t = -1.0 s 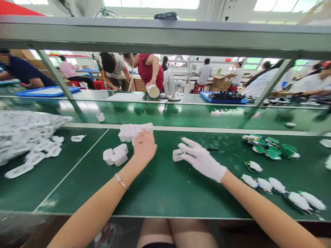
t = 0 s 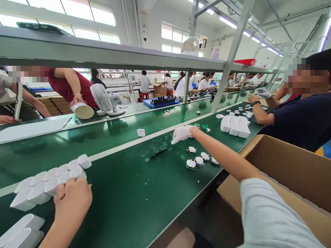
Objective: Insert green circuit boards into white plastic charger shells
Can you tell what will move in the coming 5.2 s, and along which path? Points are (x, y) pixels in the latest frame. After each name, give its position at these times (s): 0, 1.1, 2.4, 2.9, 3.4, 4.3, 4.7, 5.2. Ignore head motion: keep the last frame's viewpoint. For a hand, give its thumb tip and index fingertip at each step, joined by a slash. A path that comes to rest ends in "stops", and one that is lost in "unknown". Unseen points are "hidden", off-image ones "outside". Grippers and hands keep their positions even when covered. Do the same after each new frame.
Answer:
white charger shell: (78, 174) (120, 174) (124, 180) (132, 182) (133, 181) (133, 178) stops
green circuit board with white pad: (191, 150) (144, 168) (131, 178) (134, 185) (134, 181) (133, 177) stops
black tweezers: (157, 154) (157, 154) (157, 154) (157, 154) (153, 155) (143, 168) stops
left hand: (87, 181)/(85, 187) (130, 179)/(121, 160) (128, 182)/(127, 168) (140, 185)/(136, 171) unknown
right hand: (168, 134)/(171, 134) (145, 173)/(145, 169) (136, 181)/(126, 176) (133, 180)/(126, 178) (158, 151)/(156, 154) (146, 165)/(143, 169) stops

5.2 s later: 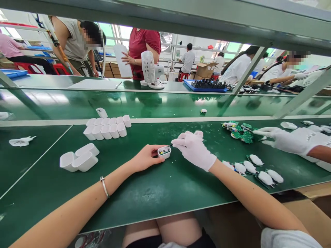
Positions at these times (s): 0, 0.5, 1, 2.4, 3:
white charger shell: (164, 152) (164, 152) (161, 153) (182, 109) (137, 114)
white charger shell: (122, 130) (122, 130) (122, 130) hidden (142, 135)
green circuit board with white pad: (203, 111) (203, 111) (203, 111) (203, 111) (157, 109)
black tweezers: (173, 145) (170, 146) (181, 145) (187, 146) (187, 146)
left hand: (165, 160)/(171, 147) (165, 161)/(171, 149) (164, 162)/(169, 146) (137, 136)/(137, 138) (146, 142)/(142, 132)
right hand: (176, 143)/(172, 146) (181, 142)/(172, 145) (183, 145)/(180, 146) (186, 111)/(189, 111) (164, 110)/(167, 109)

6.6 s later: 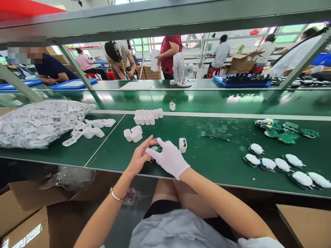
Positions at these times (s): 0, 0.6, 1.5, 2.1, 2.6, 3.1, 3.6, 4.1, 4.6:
green circuit board with white pad: (135, 153) (152, 160) hidden (213, 168) (213, 168) (213, 168) (210, 167) (204, 163) (203, 163)
green circuit board with white pad: hidden (157, 152) hidden (202, 154) stops
green circuit board with white pad: hidden (199, 164) (217, 159) (233, 161) (234, 160) (233, 160) (235, 165) (234, 168) (233, 169)
left hand: (150, 153)/(153, 135) (156, 161)/(151, 149) unknown
right hand: (148, 152)/(157, 141) (193, 164)/(201, 157) (207, 163)/(214, 148) (260, 167)/(266, 158) (230, 168)/(237, 152) (231, 168)/(238, 153) (228, 173)/(241, 156) (228, 174)/(238, 157) (226, 175)/(234, 159)

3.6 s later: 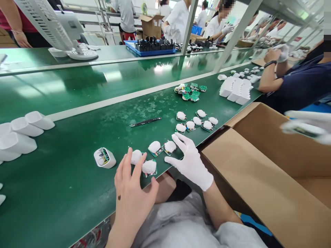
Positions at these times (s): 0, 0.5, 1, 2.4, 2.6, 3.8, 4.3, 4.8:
green circuit board with white pad: (149, 167) (140, 169) (140, 169) (129, 170) (133, 173) (131, 174) (155, 159) (189, 137)
green circuit board with white pad: (136, 157) (136, 157) (136, 157) (136, 157) (136, 157) (132, 159) (144, 141) hidden
left hand: (150, 173)/(146, 156) (142, 174)/(140, 162) (142, 171)/(137, 161) (130, 176)/(120, 164) (133, 180)/(123, 163) (136, 178)/(117, 163) unknown
right hand: (168, 157)/(172, 135) (168, 158)/(169, 138) (167, 160)/(168, 141) (173, 154)/(171, 142) (171, 157)/(169, 138) (128, 165)/(131, 152) (132, 149)/(145, 146) (203, 129)/(189, 126)

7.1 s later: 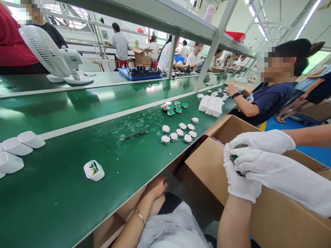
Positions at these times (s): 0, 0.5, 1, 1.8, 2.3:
green circuit board with white pad: (195, 121) (195, 121) (195, 121) (185, 115) (174, 122)
left hand: (166, 183)/(167, 179) (165, 182)/(168, 180) (165, 182)/(169, 180) (171, 186)/(178, 184) (108, 166)/(90, 157)

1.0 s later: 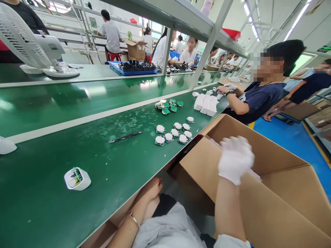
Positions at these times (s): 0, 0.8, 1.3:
green circuit board with white pad: (190, 120) (182, 117) (172, 125)
left hand: (160, 184)/(164, 181) (166, 190)/(173, 187) (94, 175)/(72, 165)

